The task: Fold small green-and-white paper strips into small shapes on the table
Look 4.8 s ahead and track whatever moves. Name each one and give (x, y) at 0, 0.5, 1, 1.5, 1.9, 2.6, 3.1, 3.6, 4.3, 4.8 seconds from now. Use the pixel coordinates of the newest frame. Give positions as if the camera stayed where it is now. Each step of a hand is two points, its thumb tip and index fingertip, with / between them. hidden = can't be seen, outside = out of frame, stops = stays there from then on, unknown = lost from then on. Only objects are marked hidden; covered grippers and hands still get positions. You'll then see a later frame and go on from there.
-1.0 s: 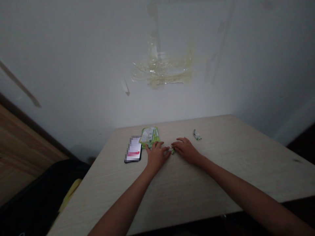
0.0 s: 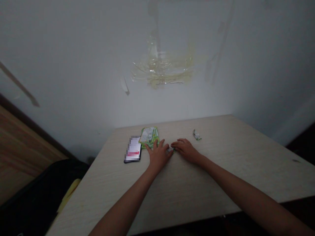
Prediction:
left hand: (173, 151)/(170, 148) (173, 151)/(171, 147) (172, 151)/(171, 145) (170, 151)/(170, 145) (169, 151)/(169, 146) (171, 154)/(172, 150) (173, 159)/(174, 151) (174, 159)/(175, 152) (173, 158)/(175, 153) (172, 157)/(174, 152)
right hand: (176, 149)/(171, 146) (176, 150)/(175, 151) (176, 149)/(174, 149) (177, 149)/(175, 149) (177, 149)/(175, 149) (177, 148)/(175, 149) (177, 150)/(176, 151) (178, 151)/(176, 152) (177, 150)/(176, 151) (178, 147)/(176, 149)

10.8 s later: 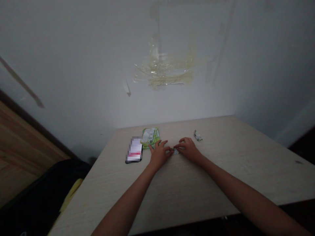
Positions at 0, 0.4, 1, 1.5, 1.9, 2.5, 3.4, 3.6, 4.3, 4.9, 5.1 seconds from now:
right hand: (178, 148)/(175, 146) (177, 150)/(174, 148) (177, 149)/(175, 147) (177, 147)/(175, 144) (177, 151)/(175, 151) (178, 153)/(174, 154) (177, 155)/(174, 156) (177, 155)/(174, 155) (177, 151)/(175, 150) (176, 148)/(175, 146) (176, 147)/(175, 146)

